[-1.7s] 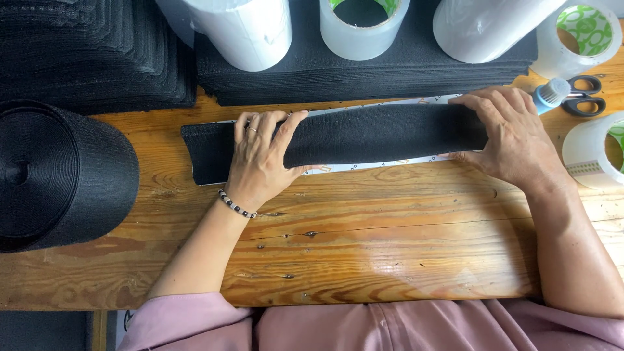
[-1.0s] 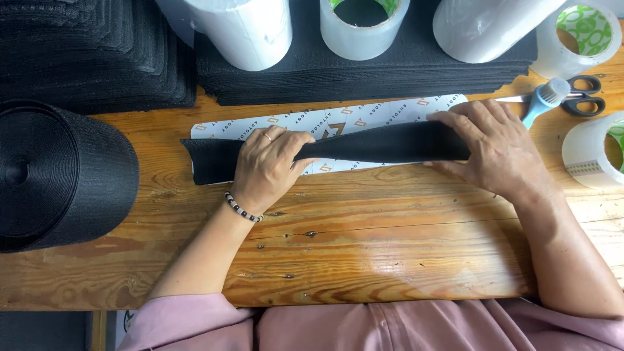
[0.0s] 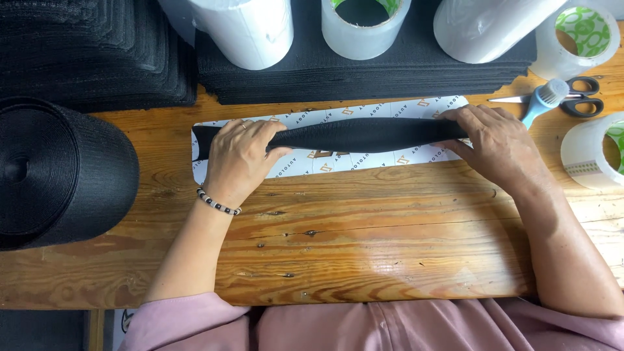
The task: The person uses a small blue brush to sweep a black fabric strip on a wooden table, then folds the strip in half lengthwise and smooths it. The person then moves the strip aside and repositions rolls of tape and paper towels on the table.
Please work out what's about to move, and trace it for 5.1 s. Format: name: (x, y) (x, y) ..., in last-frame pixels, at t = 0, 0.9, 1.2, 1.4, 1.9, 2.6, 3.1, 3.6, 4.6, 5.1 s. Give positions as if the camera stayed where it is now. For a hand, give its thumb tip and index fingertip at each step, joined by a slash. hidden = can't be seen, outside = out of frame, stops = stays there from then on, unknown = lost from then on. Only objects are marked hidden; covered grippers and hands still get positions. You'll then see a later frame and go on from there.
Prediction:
left hand: (292, 151)/(282, 131) (279, 146)/(260, 125) (276, 144)/(270, 128) (298, 154)/(286, 130) (302, 160)/(298, 134) (292, 150)/(290, 124) (262, 138)/(250, 136) (291, 159)/(284, 125) (268, 160)/(271, 116) (297, 164)/(275, 112)
right hand: (440, 143)/(449, 116) (442, 138)/(458, 116) (444, 139)/(457, 111) (451, 142)/(455, 113) (430, 160)/(438, 107) (425, 135)/(440, 122) (434, 135)/(445, 117) (428, 137)/(438, 121) (459, 142)/(467, 113) (455, 157)/(460, 107)

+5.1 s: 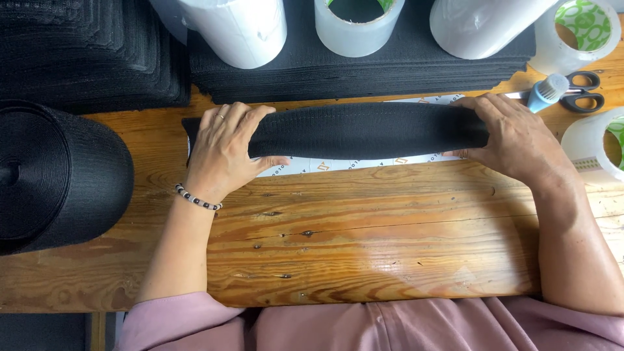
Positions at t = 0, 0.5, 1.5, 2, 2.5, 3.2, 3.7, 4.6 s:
white printed card: (330, 165) (330, 165) (330, 165) (330, 165) (330, 165) (337, 150) (338, 158) (340, 162)
left hand: (292, 164)/(269, 112) (286, 152)/(270, 121) (285, 148)/(276, 134) (279, 156)/(278, 141) (277, 144)/(272, 144) (277, 133)/(268, 138) (283, 145)/(273, 144) (285, 154)/(276, 146)
right hand: (453, 155)/(458, 104) (456, 153)/(457, 105) (463, 146)/(465, 93) (457, 142)/(450, 126) (462, 129)/(466, 124) (457, 130)/(463, 124) (461, 139)/(459, 132) (465, 138)/(458, 133)

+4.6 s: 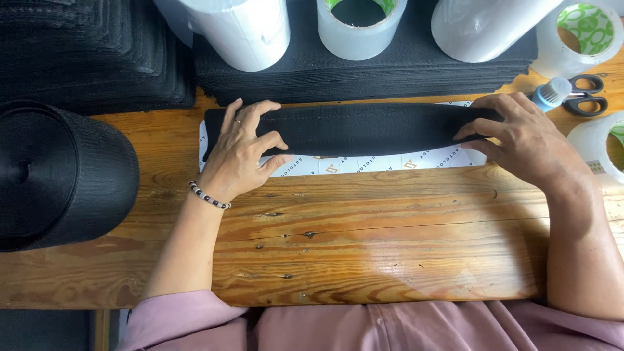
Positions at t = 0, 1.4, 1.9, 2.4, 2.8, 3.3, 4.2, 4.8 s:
black fabric strip: (355, 131) (344, 132) (344, 137) (352, 136) (357, 135) (354, 134) (358, 134) (360, 139)
left hand: (288, 156)/(279, 148) (284, 141)/(283, 135) (289, 151)/(285, 137) (293, 153)/(294, 122) (279, 159)/(274, 147) (279, 159)/(272, 158) (282, 158)/(279, 144) (281, 162)/(281, 143)
right hand: (467, 141)/(460, 136) (459, 143)/(458, 133) (463, 142)/(465, 137) (453, 158)/(446, 129) (444, 157)/(439, 133) (447, 152)/(445, 146) (454, 144)/(448, 139) (457, 145)/(451, 142)

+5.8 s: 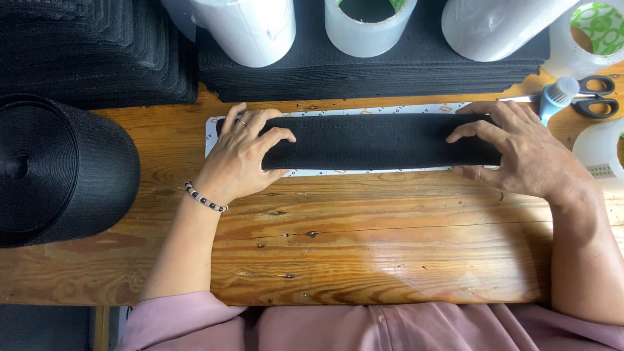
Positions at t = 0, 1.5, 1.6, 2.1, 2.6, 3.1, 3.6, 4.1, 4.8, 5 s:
black fabric strip: (367, 141) (366, 135) (366, 133) (375, 124) (378, 133) stops
white paper towel roll: (499, 24) (499, 24) (499, 24) (499, 24) (499, 24) (499, 24) hidden hidden (503, 280) (503, 280)
left hand: (286, 172)/(290, 140) (288, 152)/(276, 147) (287, 152)/(276, 148) (278, 159)/(274, 143) (265, 174)/(270, 141) (258, 171)/(252, 135) (262, 171)/(260, 136) (265, 173)/(262, 139) (333, 133)/(305, 56) (368, 85)/(333, 8)
right hand: (461, 170)/(453, 138) (466, 142)/(470, 135) (467, 144)/(468, 135) (477, 151)/(475, 137) (503, 132)/(507, 115) (552, 35)/outside unknown

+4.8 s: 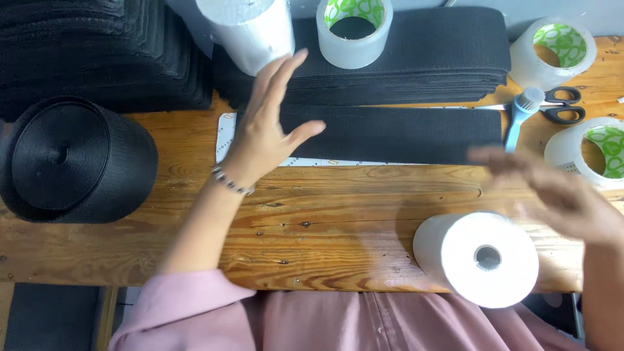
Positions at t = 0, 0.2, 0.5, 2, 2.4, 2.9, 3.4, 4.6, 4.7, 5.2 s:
white paper towel roll: (250, 27) (250, 27) (250, 27) (250, 27) (254, 28) (212, 42) (187, 191) (180, 196) stops
clear tape roll with green core: (353, 30) (353, 30) (357, 30) (306, 248) stops
left hand: (325, 124)/(301, 58) (355, 86)/(323, 23) (367, 58)/(351, 26) (260, 83)/(176, 17) (285, 35)/outside (246, 76)/(170, 27) (215, 219)/(156, 202) (293, 66)/(296, 68) (294, 66)/(294, 72) (292, 63)/(289, 67)
right hand: (514, 213)/(490, 189) (476, 140)/(480, 114) (478, 123)/(482, 106) (475, 126)/(467, 119) (463, 129)/(459, 115) (458, 130)/(456, 113) (459, 133)/(454, 118) (450, 170)/(441, 143) stops

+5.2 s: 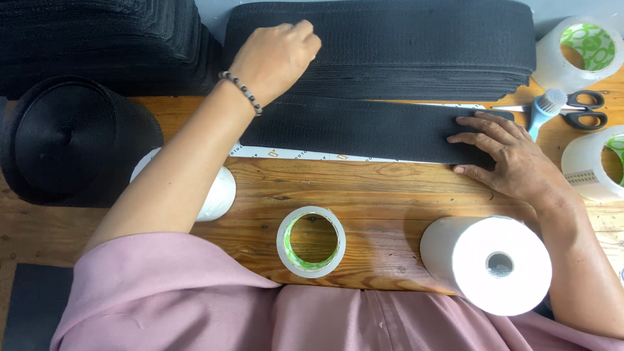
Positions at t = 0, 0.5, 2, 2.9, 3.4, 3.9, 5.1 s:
small blue brush: (544, 109) (544, 109) (485, 49) (452, 4) outside outside (497, 92)
left hand: (305, 49)/(301, 54) (246, 190)/(250, 198) (290, 111)/(312, 54) (286, 112)/(313, 56) (286, 114)/(313, 56) (285, 115)/(312, 56) (300, 146)/(301, 80)
right hand: (459, 169)/(452, 140) (460, 169)/(451, 141) (513, 64)/(502, 41) (462, 19)/(464, 8) (480, 6)/outside (477, 4)/outside (512, 108)/(505, 80)

